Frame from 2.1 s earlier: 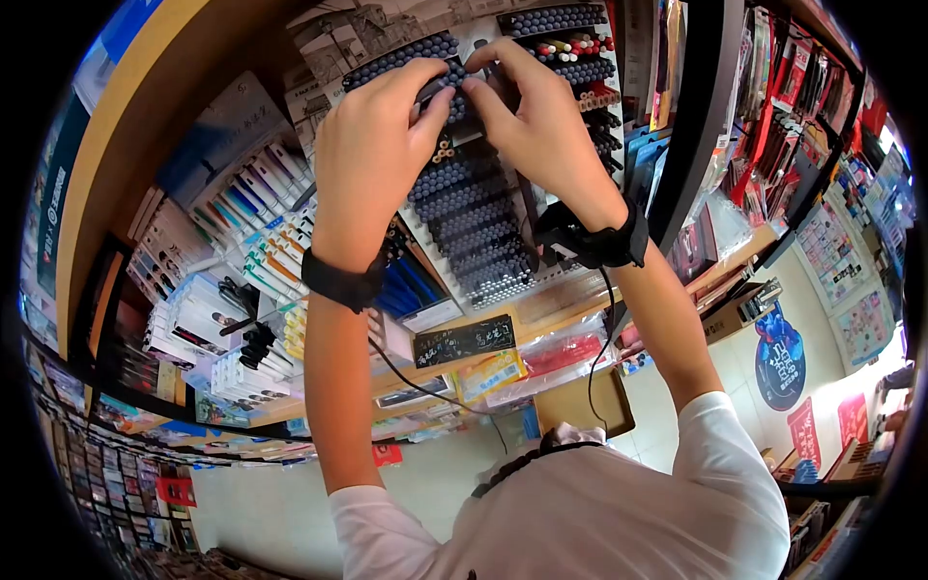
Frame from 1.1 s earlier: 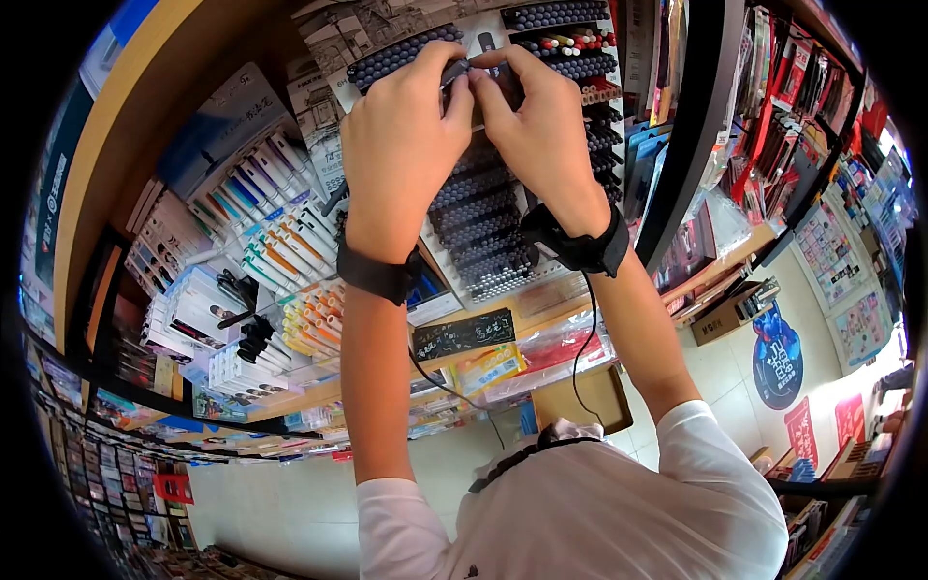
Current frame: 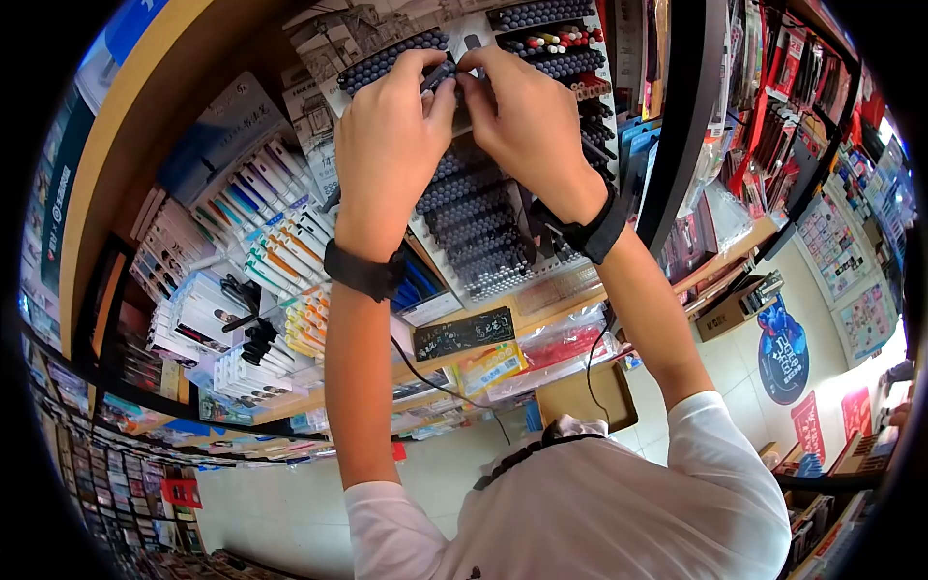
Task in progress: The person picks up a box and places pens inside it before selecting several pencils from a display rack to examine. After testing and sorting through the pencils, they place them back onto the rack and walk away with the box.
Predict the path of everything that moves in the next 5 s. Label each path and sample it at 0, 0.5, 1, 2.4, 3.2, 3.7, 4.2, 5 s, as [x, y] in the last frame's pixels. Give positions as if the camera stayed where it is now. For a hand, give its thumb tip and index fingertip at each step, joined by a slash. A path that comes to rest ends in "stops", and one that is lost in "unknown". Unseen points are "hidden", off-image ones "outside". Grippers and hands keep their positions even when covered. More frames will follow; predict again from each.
dark grey drawing pencil: [434, 78] [435, 82] [432, 80] [429, 79] [423, 80] [423, 81] [428, 82] [437, 60]
left hand: [451, 84]/[435, 63] [448, 89]/[439, 62] [445, 86]/[441, 57] [440, 89]/[429, 71] [441, 86]/[426, 66] [440, 89]/[424, 73] [448, 88]/[438, 57] [448, 65]/[439, 52]
right hand: [473, 84]/[475, 73] [473, 82]/[476, 68] [466, 89]/[474, 70] [470, 77]/[470, 69] [468, 80]/[467, 71] [459, 69]/[467, 62] [457, 79]/[463, 60] [473, 85]/[470, 70]

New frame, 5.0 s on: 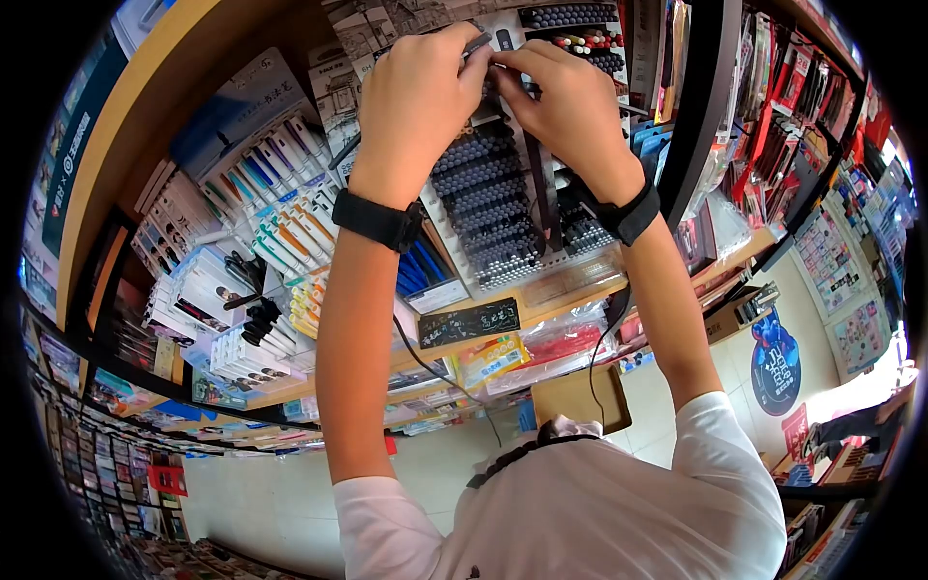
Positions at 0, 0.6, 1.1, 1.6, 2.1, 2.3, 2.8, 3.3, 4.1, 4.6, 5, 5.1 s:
dark grey drawing pencil: [471, 48] [476, 53] [461, 65] [479, 53] [457, 56] [438, 70] [433, 78] [334, 259] [387, 434] [374, 435] [377, 428] [381, 411]
dark grey drawing pencil: [531, 87] [535, 104] [726, 273] [774, 319] [770, 318] [782, 315] [743, 248] [715, 233] [602, 131] [537, 85] [530, 82] [544, 91]
dark grey drawing pencil: hidden [493, 66] [588, 125] [655, 196] [656, 215] [670, 183] [608, 95] [562, 87] [498, 65] [482, 52] [477, 48] hidden
left hand: [482, 54]/[473, 42] [485, 58]/[477, 40] [479, 73]/[473, 50] [496, 67]/[478, 46] [472, 72]/[473, 47] [457, 81]/[458, 55] [454, 81]/[454, 57] [365, 209]/[367, 189] [383, 445]/[387, 414] [358, 444]/[366, 419] [356, 436]/[367, 408] [362, 413]/[375, 389]
right hand: [503, 75]/[502, 61] [505, 77]/[515, 72] [666, 185]/[682, 150] [722, 261]/[752, 236] [719, 270]/[744, 246] [738, 253]/[755, 230] [679, 159]/[687, 130] [641, 144]/[645, 114] [528, 93]/[533, 79] [489, 66]/[491, 55] [488, 66]/[485, 52] [500, 67]/[494, 49]

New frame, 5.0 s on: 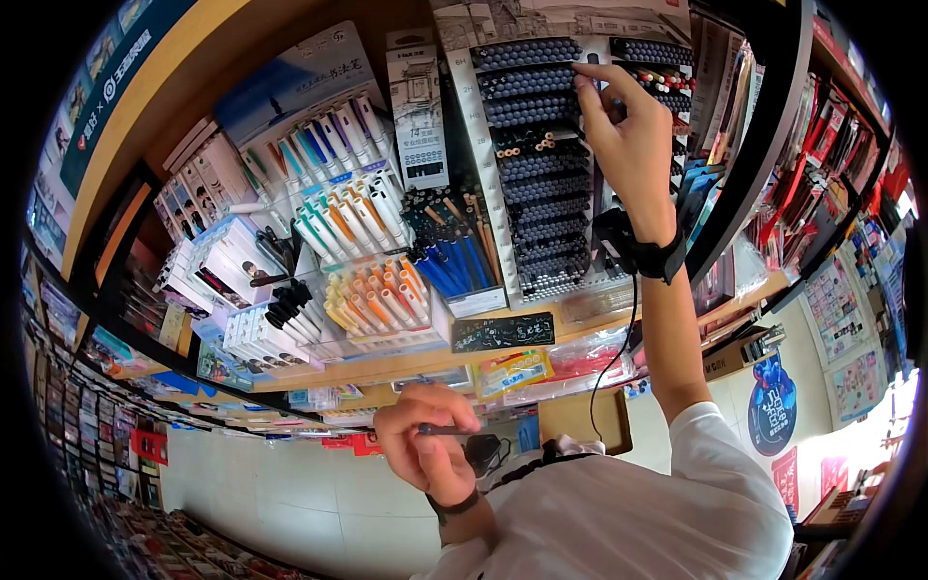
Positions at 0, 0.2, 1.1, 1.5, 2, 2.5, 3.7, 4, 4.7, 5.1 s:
dark grey drawing pencil: [444, 431] [450, 413] [597, 374] [571, 366] [562, 356] [556, 292] hidden hidden [599, 130] [565, 114]
dark grey drawing pencil: [618, 110] [635, 123] [647, 349] [670, 341] [630, 326] [694, 211] [651, 103] [641, 92] [605, 76] [588, 76]
left hand: [424, 439]/[430, 409] [433, 415]/[441, 389] [623, 360]/[625, 340] [596, 343]/[599, 330] [588, 320]/[594, 312] [670, 277]/[723, 242] [649, 156]/[671, 118] [646, 149]/[664, 108] [618, 113]/[613, 89] [589, 98]/[589, 84]
right hand: [582, 86]/[579, 72] [599, 91]/[595, 72] [782, 352]/[732, 346] [765, 372]/[726, 320] [707, 352]/[719, 334] [723, 324]/[744, 299] [705, 168]/[719, 152] [696, 156]/[706, 133] [636, 110]/[636, 95] [602, 89]/[603, 79]

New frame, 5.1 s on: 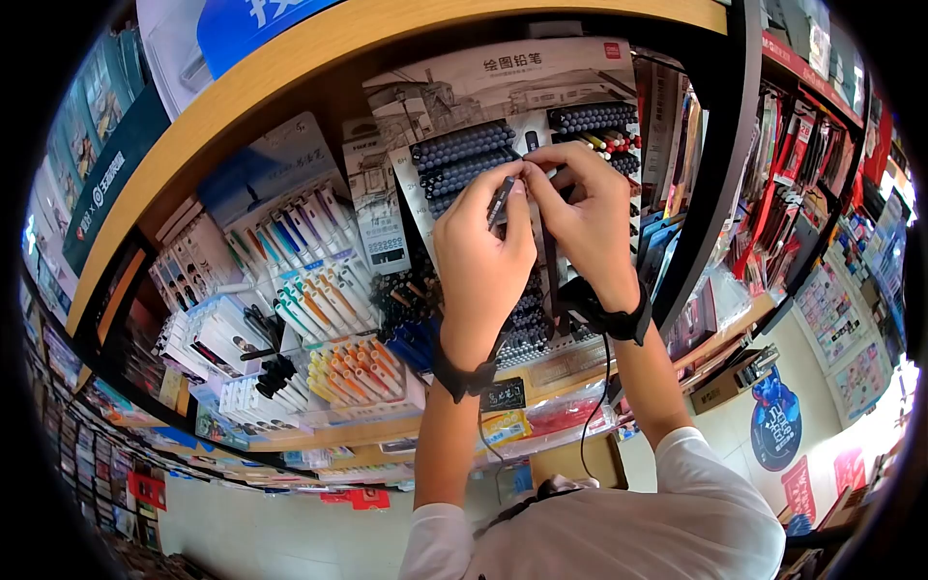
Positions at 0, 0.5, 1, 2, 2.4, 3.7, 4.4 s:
dark grey drawing pencil: [497, 206] [493, 216] [565, 345] [558, 304] [569, 314] [594, 321] [596, 315]
left hand: [520, 187]/[520, 171] [499, 220]/[504, 199] [549, 349]/[562, 330] [594, 383]/[625, 357] [597, 379]/[626, 356] [604, 365]/[627, 348] [600, 359]/[620, 339]
right hand: [534, 173]/[536, 161] [541, 196]/[538, 177] [582, 346]/[581, 324] [608, 399]/[628, 386] [612, 397]/[629, 387] [620, 385]/[634, 376] [617, 380]/[628, 373]

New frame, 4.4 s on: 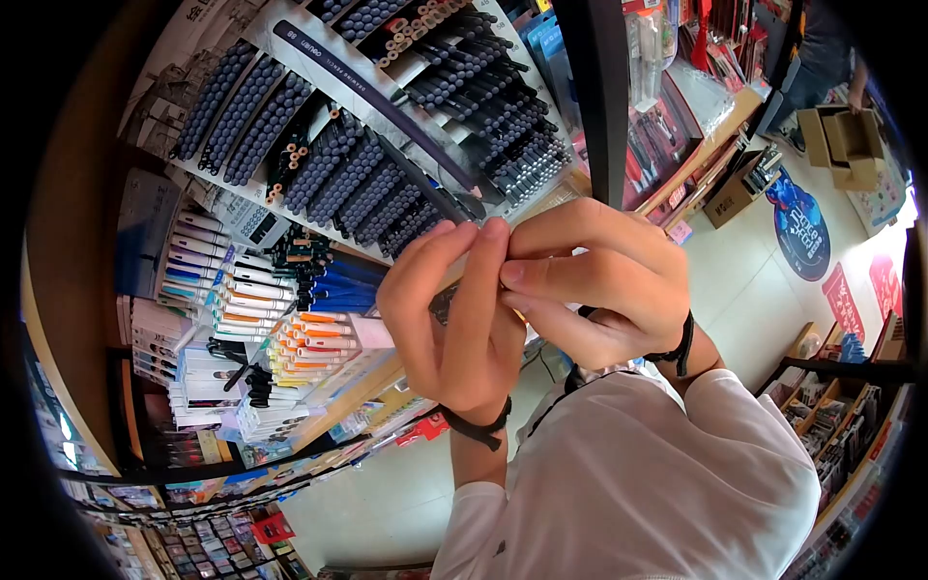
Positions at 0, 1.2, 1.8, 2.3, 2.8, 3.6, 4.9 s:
dark grey drawing pencil: [434, 196] [405, 186] [399, 186] [392, 181] [381, 186] [379, 179] [484, 208]
left hand: [485, 252]/[491, 214] [503, 239]/[466, 202] [488, 239]/[461, 209] [414, 220]/[407, 196] [328, 221]/[316, 208] [317, 224]/[304, 217] [344, 213]/[325, 213]
right hand: [519, 279]/[520, 271] [485, 262]/[491, 241] [474, 266]/[478, 249] [449, 241]/[443, 228] [417, 211]/[409, 202] [409, 212]/[405, 194] [564, 273]/[597, 275]

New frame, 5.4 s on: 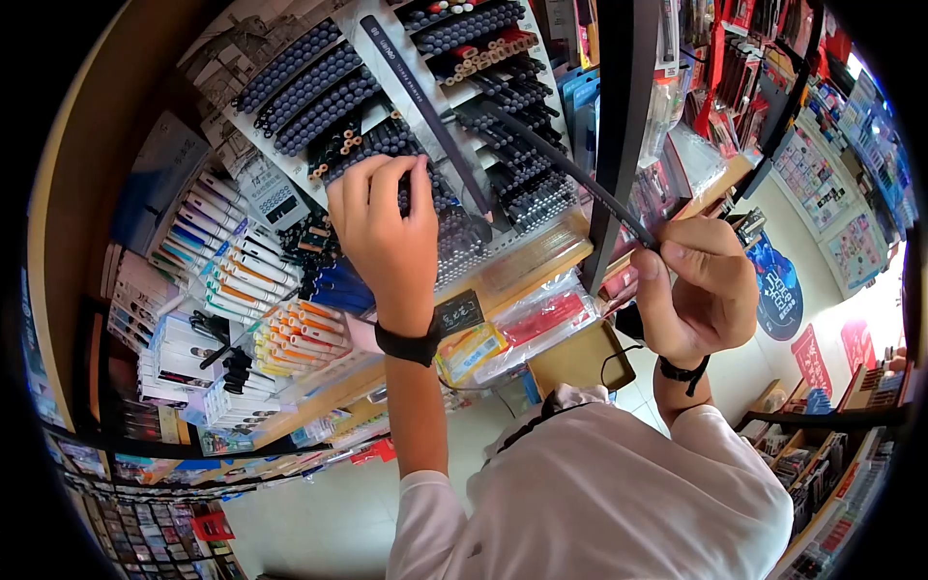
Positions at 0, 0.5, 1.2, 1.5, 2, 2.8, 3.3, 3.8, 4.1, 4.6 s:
shallow cardboard box: [580, 367] [580, 367] [580, 367] [580, 367] [580, 367] [609, 370] [598, 373] stops
dark grey drawing pencil: [579, 174] [527, 129] hidden hidden hidden hidden hidden hidden hidden hidden
left hand: [424, 165]/[412, 163] [535, 171]/[549, 138] [493, 138]/[491, 100] [481, 122]/[471, 95] [511, 159]/[488, 118] [577, 354]/[575, 350] [562, 403]/[557, 393] [516, 465]/[515, 462] [555, 453]/[550, 451] [576, 420]/[571, 423]
right hand: [631, 252]/[666, 254] [565, 208]/[588, 204] [511, 141]/[515, 123] [488, 129]/[489, 107] [513, 169]/[518, 139] [622, 403]/[626, 397] [608, 421]/[613, 418] [640, 424]/[641, 413] [643, 417]/[642, 408] [652, 398]/[648, 396]

